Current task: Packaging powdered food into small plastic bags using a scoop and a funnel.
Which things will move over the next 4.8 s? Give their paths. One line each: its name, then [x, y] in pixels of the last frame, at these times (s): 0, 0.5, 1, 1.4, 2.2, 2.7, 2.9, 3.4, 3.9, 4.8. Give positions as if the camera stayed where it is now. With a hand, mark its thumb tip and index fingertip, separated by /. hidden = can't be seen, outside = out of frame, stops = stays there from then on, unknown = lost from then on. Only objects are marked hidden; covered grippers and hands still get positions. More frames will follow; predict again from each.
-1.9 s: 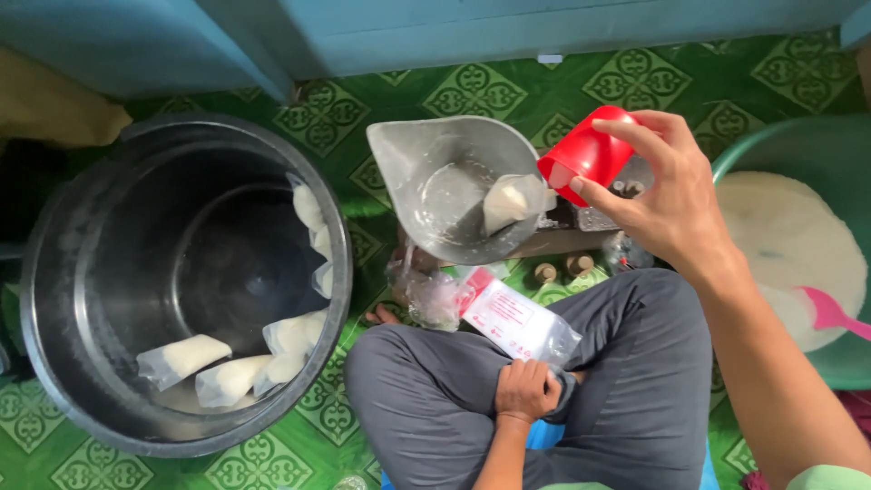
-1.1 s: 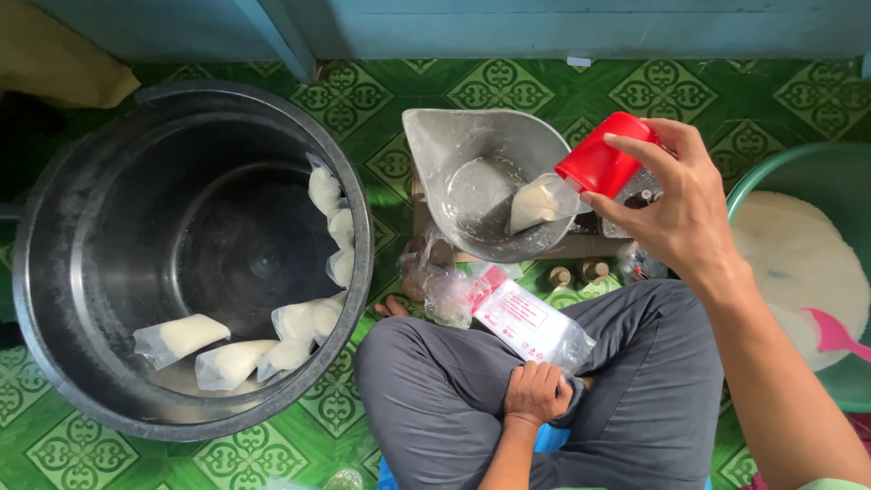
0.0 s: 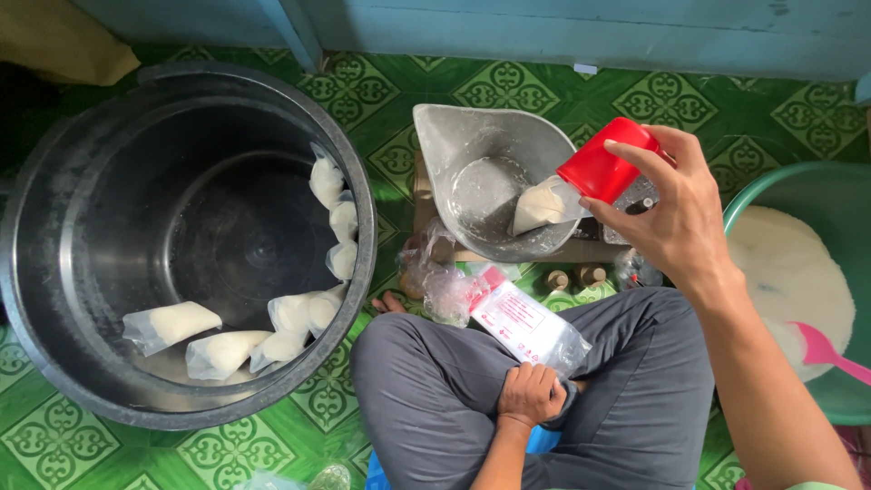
red plastic cup: [607, 161] [604, 161] [626, 162] [611, 165] [598, 165] [628, 171] [661, 189] [825, 298] [788, 349] [804, 333]
left hand: [555, 379]/[548, 380] [555, 378]/[549, 379] [554, 377]/[548, 378] [555, 378]/[549, 379] [555, 378]/[549, 379] [553, 376]/[547, 379] [552, 376]/[546, 376] [563, 376]/[558, 377] [561, 371]/[557, 377] [466, 382]/[480, 368]
right hand: [592, 206]/[609, 144] [588, 206]/[604, 146] [627, 184]/[650, 135] [600, 209]/[623, 148] [583, 212]/[602, 151] [636, 192]/[659, 143] [686, 208]/[698, 161] [840, 314]/[867, 295] [765, 364]/[801, 340] [779, 341]/[813, 328]

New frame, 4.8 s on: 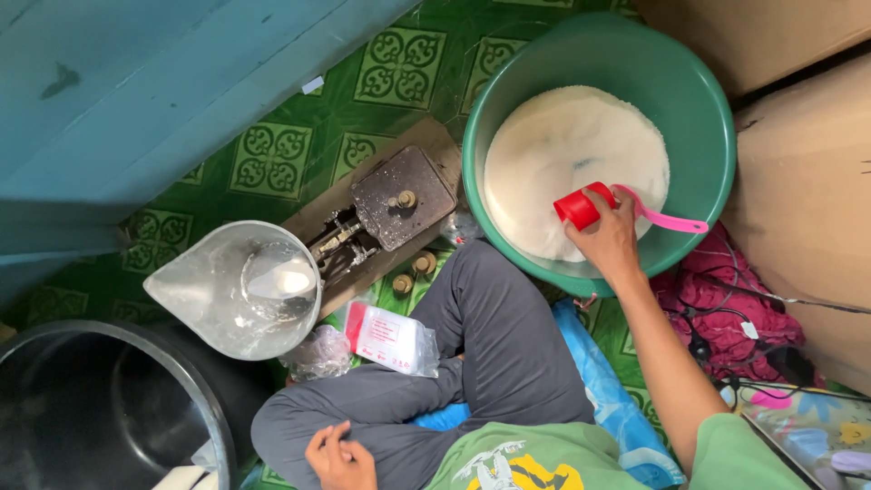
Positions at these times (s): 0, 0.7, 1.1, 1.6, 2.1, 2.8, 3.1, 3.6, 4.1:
red plastic cup: [584, 206] [583, 204] [586, 200] [530, 198] [348, 251] [223, 324] [211, 327] [207, 333] [203, 335]
right hand: [569, 227]/[589, 194] [572, 221]/[595, 184] [584, 213]/[604, 178] [535, 213]/[547, 168] [371, 270]/[355, 218] [258, 352]/[214, 310] [249, 356]/[197, 322] [246, 360]/[192, 329] [241, 360]/[188, 333]

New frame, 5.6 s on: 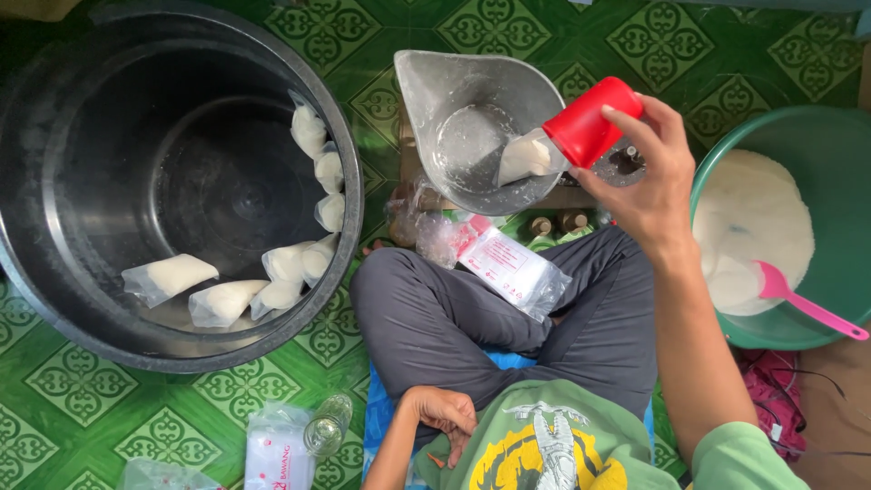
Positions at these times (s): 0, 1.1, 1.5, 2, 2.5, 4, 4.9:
red plastic cup: [592, 122] [591, 120] [640, 141] [810, 243] [791, 254] [697, 249] [697, 249]
small clear bag of white powder: [528, 158] [528, 158] [528, 158] [528, 158] [528, 158] [528, 158] [506, 173]
left hand: [473, 433]/[463, 450] [473, 428]/[468, 446] [477, 418]/[474, 436] [471, 402]/[473, 418] [461, 378]/[467, 400] [492, 389]/[494, 415] [488, 402]/[485, 438]
right hand: [581, 171]/[607, 109] [582, 165]/[616, 102] [665, 174]/[697, 120] [815, 257]/outside [783, 269]/[861, 251] [620, 168]/[629, 145] [532, 182]/[534, 177]

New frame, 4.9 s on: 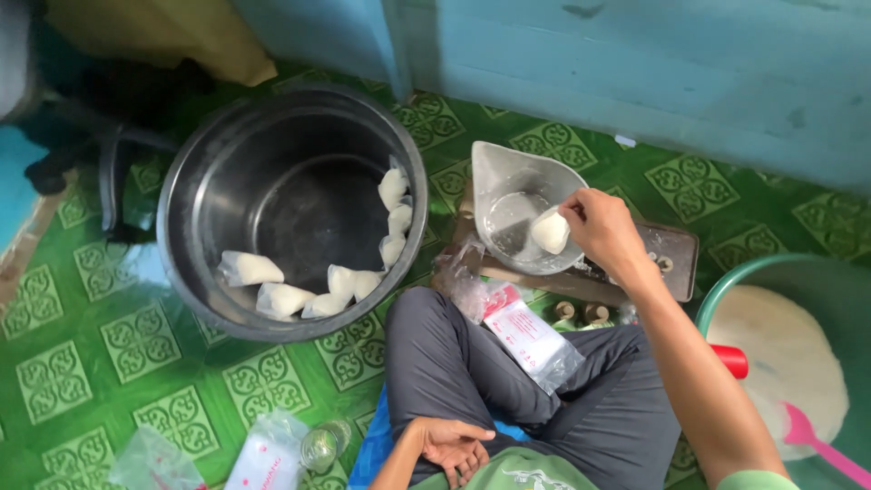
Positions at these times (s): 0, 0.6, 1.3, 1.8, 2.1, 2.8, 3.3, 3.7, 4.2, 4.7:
small clear bag of white powder: [550, 231] [542, 297] [514, 328] [507, 337] [510, 339] [516, 361] [518, 353] [511, 331] [511, 291] [541, 237]
left hand: [489, 434]/[479, 466] [546, 387]/[481, 293] [517, 399]/[499, 360] [502, 412]/[482, 358] [506, 407]/[483, 364] [508, 413]/[489, 370] [496, 378]/[483, 337] [491, 353]/[476, 317] [534, 354]/[487, 258] [517, 237]/[516, 225]
right hand: [567, 215]/[569, 214] [564, 295]/[565, 292] [537, 350]/[520, 323] [543, 371]/[534, 370] [548, 371]/[535, 371] [478, 365]/[466, 363] [511, 373]/[508, 322] [514, 339]/[515, 305] [522, 281]/[520, 271] [560, 222]/[557, 216]

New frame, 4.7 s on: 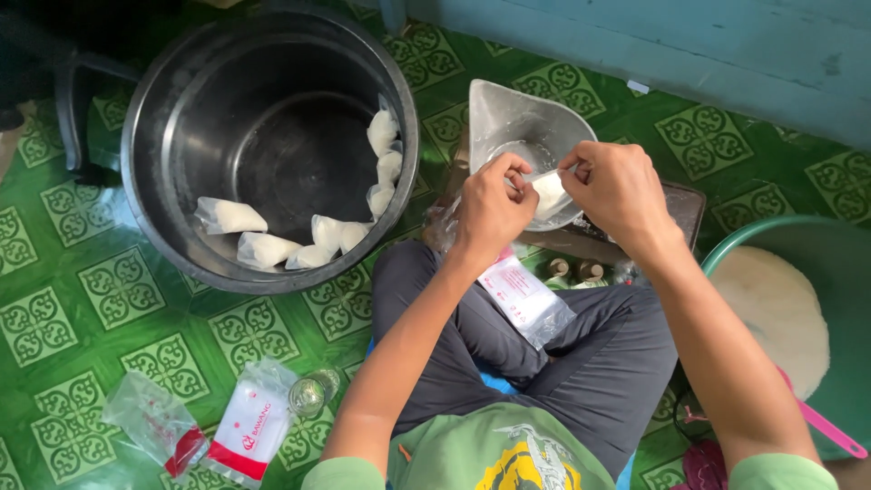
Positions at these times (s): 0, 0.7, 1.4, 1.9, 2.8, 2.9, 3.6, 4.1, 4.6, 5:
red plastic cup: [710, 325] [710, 325] [710, 325] [710, 325] [743, 340] [740, 342] [804, 373] [817, 352] [795, 258] [685, 178]
left hand: [525, 192]/[525, 179] [550, 191]/[554, 181] [565, 196]/[556, 168] [555, 249]/[550, 228] [521, 339]/[516, 328] [522, 347]/[516, 334] [525, 359]/[516, 346] [480, 372]/[469, 376] [460, 369]/[454, 396] [459, 369]/[454, 390]
right hand: [572, 177]/[570, 171] [591, 174]/[589, 169] [589, 194]/[593, 179] [640, 216]/[644, 205] [723, 343]/[758, 341] [722, 345]/[760, 344] [786, 382]/[821, 374] [816, 370]/[842, 355] [793, 279]/[831, 247] [670, 209]/[712, 162]

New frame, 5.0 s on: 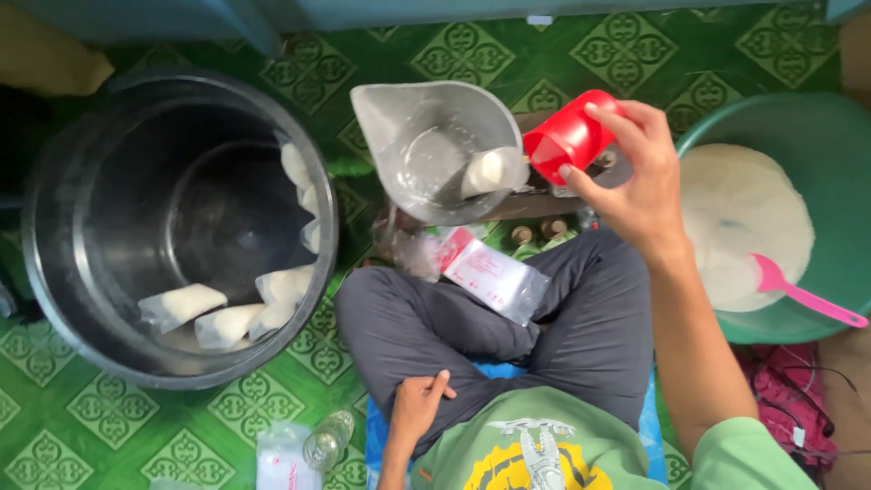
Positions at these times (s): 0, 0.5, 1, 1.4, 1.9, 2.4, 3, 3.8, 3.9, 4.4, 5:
red plastic cup: [572, 137] [517, 144] [511, 144] [506, 146] [507, 145] [509, 143] [511, 140] [501, 148] [503, 146] [522, 143] [503, 150]
right hand: [569, 174]/[592, 111] [521, 188]/[528, 126] [516, 189]/[517, 129] [512, 192]/[510, 134] [513, 187]/[517, 128] [514, 187]/[518, 128] [514, 185]/[518, 127] [506, 189]/[506, 137] [506, 188]/[509, 135] [527, 178]/[547, 122] [507, 193]/[517, 142]

